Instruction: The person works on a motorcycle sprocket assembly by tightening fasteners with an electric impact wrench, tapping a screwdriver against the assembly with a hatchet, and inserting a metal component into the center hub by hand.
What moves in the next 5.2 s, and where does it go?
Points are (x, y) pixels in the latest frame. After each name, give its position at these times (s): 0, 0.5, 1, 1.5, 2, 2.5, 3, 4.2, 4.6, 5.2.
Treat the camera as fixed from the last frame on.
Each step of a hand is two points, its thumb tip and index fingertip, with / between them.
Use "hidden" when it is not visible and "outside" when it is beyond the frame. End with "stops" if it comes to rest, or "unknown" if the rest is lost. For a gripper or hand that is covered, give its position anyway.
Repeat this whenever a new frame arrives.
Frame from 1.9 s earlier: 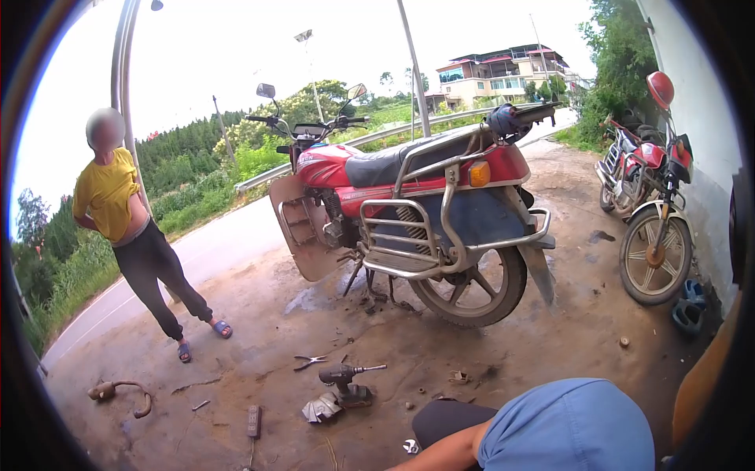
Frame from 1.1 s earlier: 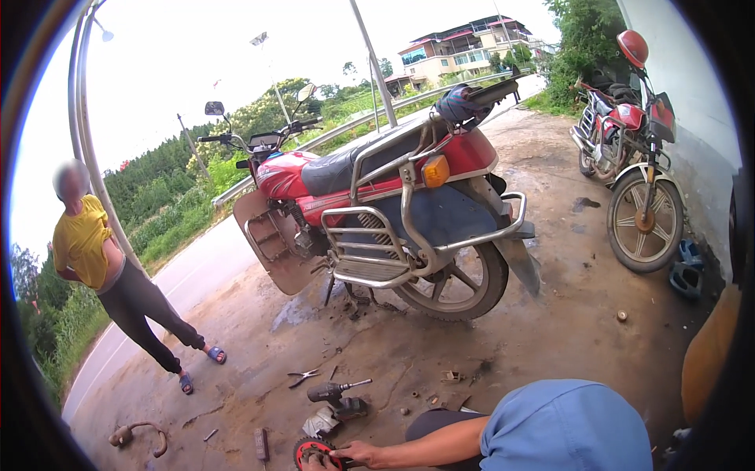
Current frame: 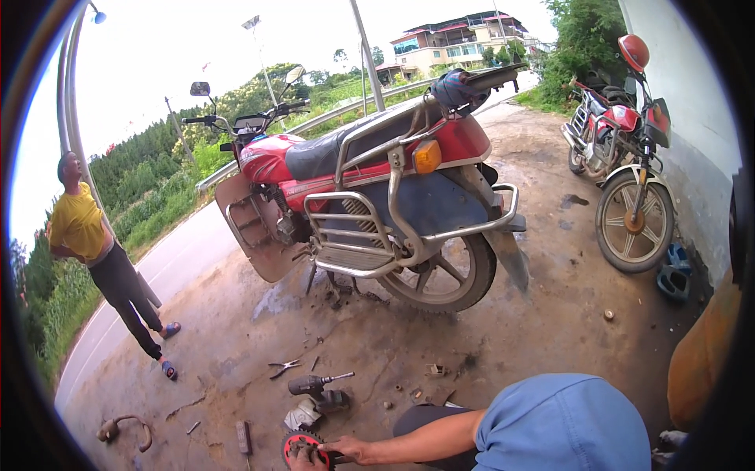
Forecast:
red and black sprocket assembly: (306, 450) (307, 456) outside outside outside stops
cordless impact wrench: (314, 391) (314, 391) (314, 391) (314, 391) (314, 391) (314, 391) (314, 391) (314, 391) (314, 391) (323, 419)
left hand: (315, 448)/(305, 443) (312, 453)/(303, 451) (323, 467)/(314, 461) outside outside outside outside outside outside outside
right hand: (319, 448)/(316, 453) (316, 450)/(315, 455) (328, 454)/(330, 459) outside (366, 465)/(364, 462) (396, 440)/(396, 436) (428, 452)/(424, 453) (423, 465)/(418, 467) unknown

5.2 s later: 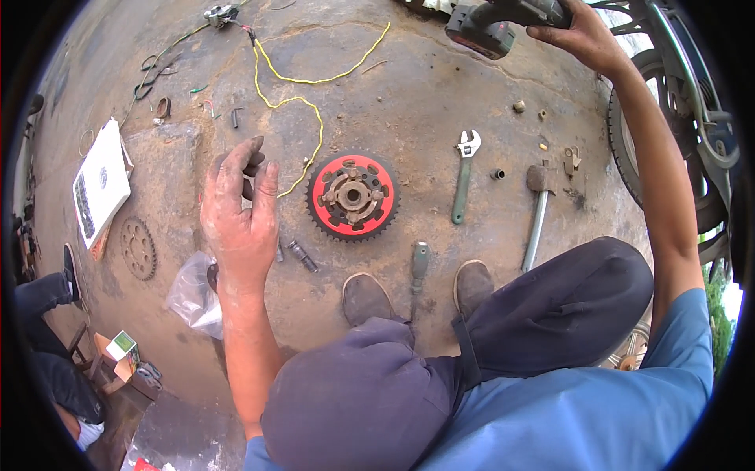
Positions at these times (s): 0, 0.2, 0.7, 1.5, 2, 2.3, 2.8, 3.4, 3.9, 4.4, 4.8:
cordless impact wrench: (501, 16) (429, 49) (173, 189) (577, 47) (619, 173) (585, 204) (544, 227) (496, 297) (486, 286) (475, 232) (463, 199)
silver socket extension bar: hidden hidden (167, 58) outside (412, 118) stops
dark metal deep socket: (278, 251) (278, 251) (278, 251) (278, 251) (278, 251) (278, 251) (252, 243) (375, 260) (370, 265) (370, 196) (356, 173)
left hand: (277, 172)/(258, 143) (423, 124)/(399, 49) (218, 163)/(196, 130) (364, 65)/outside (261, 245)/(254, 243) (268, 243)/(256, 244) (267, 242)/(257, 239) (369, 267)/(379, 243) (374, 278)/(374, 252) (374, 197)/(409, 200) (349, 186)/(374, 191)
right hand: (531, 32)/outside (539, 96)/(512, 24) (446, 120)/(445, 102) (424, 103)/(405, 67) (583, 196)/(562, 160) (520, 244)/(516, 208) (493, 256)/(480, 221) (478, 315)/(456, 278) (473, 306)/(456, 276) (451, 260)/(438, 232) (429, 208)/(424, 182)

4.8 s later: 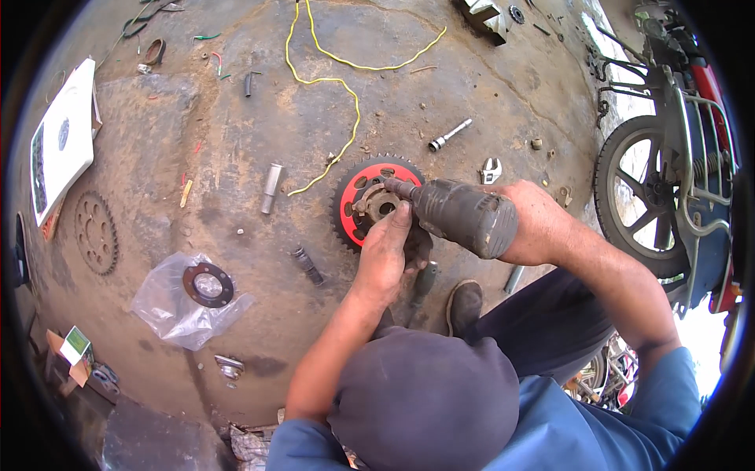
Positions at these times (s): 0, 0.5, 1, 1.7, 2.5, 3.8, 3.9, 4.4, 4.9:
red and black sprocket assembly: (377, 205) (388, 209) (388, 210) (382, 210) (375, 201) (387, 214) (388, 212) (385, 210) (381, 222)
cordless impact wrench: (462, 218) (462, 217) (461, 215) (464, 220) (437, 236) (437, 231) (436, 230) (430, 221) (422, 208)
dark metal deep socket: (399, 187) (396, 187) (399, 189) (400, 194) (364, 211) (363, 211) (362, 209) (361, 209) (311, 215)
left hand: (391, 201)/(413, 210) (341, 195)/(334, 192) (342, 195)/(335, 193) (354, 203)/(335, 184) (390, 235)/(365, 200) (343, 205)/(339, 202) (343, 204)/(339, 201) (340, 200)/(337, 199) (365, 224)/(363, 205)
right hand: (478, 242)/(472, 213) (487, 224)/(488, 200) (491, 222)/(490, 197) (492, 219)/(487, 196) (468, 238)/(455, 211) (466, 224)/(455, 197) (464, 224)/(456, 196) (460, 217)/(452, 191) (466, 198)/(442, 181)

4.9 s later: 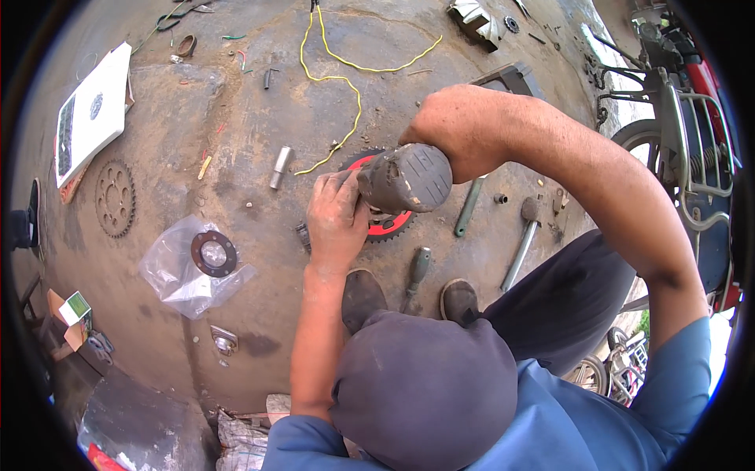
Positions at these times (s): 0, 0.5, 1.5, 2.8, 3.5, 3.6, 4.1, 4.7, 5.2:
cordless impact wrench: (407, 179) (567, 178) (491, 259) (471, 256) (450, 241) (448, 243) (450, 242) (458, 229) (429, 238)
dark metal deep socket: (309, 180) (254, 177) (278, 251) stops
dark metal deep socket: (303, 237) (303, 237) (391, 241) (407, 216) (402, 209) (401, 210) (398, 211) hidden hidden
left hand: (360, 200)/(357, 179) (282, 190)/(261, 174) (387, 245)/(387, 228) (416, 255)/(422, 212) (348, 173)/(331, 176) (347, 171)/(338, 176) (342, 175)/(337, 181) (407, 242)/(412, 207) (382, 243)/(377, 209)
right hand: (445, 170)/(425, 156) (545, 221)/(525, 196) (494, 289)/(483, 264) (482, 265)/(484, 242) (476, 238)/(475, 218) (477, 234)/(476, 216) (478, 236)/(476, 215) (468, 200)/(467, 191) (450, 235)/(447, 215)

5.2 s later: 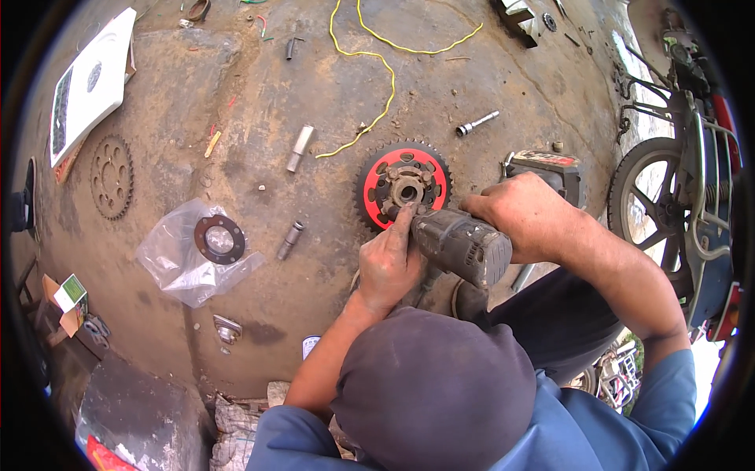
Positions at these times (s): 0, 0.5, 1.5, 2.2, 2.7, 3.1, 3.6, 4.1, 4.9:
red and black sprocket assembly: (406, 188) (410, 192) (405, 193) (391, 229) stops
cordless impact wrench: (465, 244) (442, 256) (454, 233) (640, 128) (569, 120) (590, 106) stops
dark metal deep socket: hidden (390, 213) (399, 218) (564, 27) hidden hidden hidden hidden (602, 44)
green-handled screwdriver: (431, 274) (431, 274) (431, 274) (431, 274) (431, 274) (435, 262) (528, 112) (359, 157) (329, 232)
metal-handled hatchet: (523, 277) (523, 277) (523, 277) (523, 277) (523, 277) (523, 277) (558, 232) (557, 224) (556, 214)
left hand: (406, 239)/(406, 203) (383, 160)/(369, 162) (366, 173)/(352, 160) (498, 64)/(487, 3) (383, 178)/(377, 140) (430, 285)/(438, 240) (519, 114)/(500, 84) (365, 170)/(351, 148) (346, 238)/(324, 207)
right hand: (484, 241)/(484, 220) (479, 227)/(475, 216) (486, 215)/(473, 201) (594, 125)/(595, 99) (572, 88)/(574, 75) (576, 174)/(576, 168) (534, 230)/(542, 228) (531, 240)/(530, 239) (530, 235)/(531, 232)

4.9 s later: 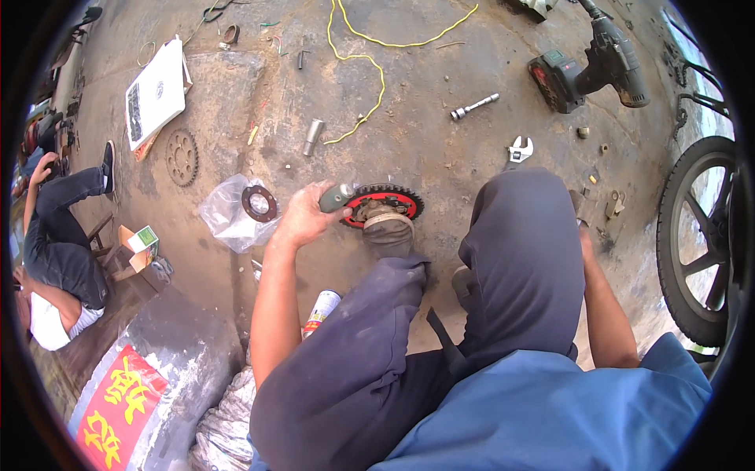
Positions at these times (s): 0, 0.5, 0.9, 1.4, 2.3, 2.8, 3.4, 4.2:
green-handled screwdriver: (329, 203) (232, 142) (280, 113) (308, 102) (355, 111) (224, 176) (322, 197) (320, 193)
metal-handled hatchet: (578, 210) (593, 217) (623, 177) (624, 148) (232, 116) (355, 215) (353, 214) (351, 210)
left hand: (345, 208)/(333, 183) (291, 111)/(263, 111) (322, 107)/(306, 83) (368, 96)/(338, 89) (399, 107)/(372, 86) (250, 162)/(245, 165) (345, 196)/(339, 193) (345, 189)/(336, 186)
right hand: (565, 232)/(568, 229) (583, 234)/(582, 229) (619, 197)/(620, 196) (622, 198)/(629, 166) (530, 72)/outside (432, 233)/(436, 196) (412, 221)/(419, 201) (410, 211)/(423, 193)

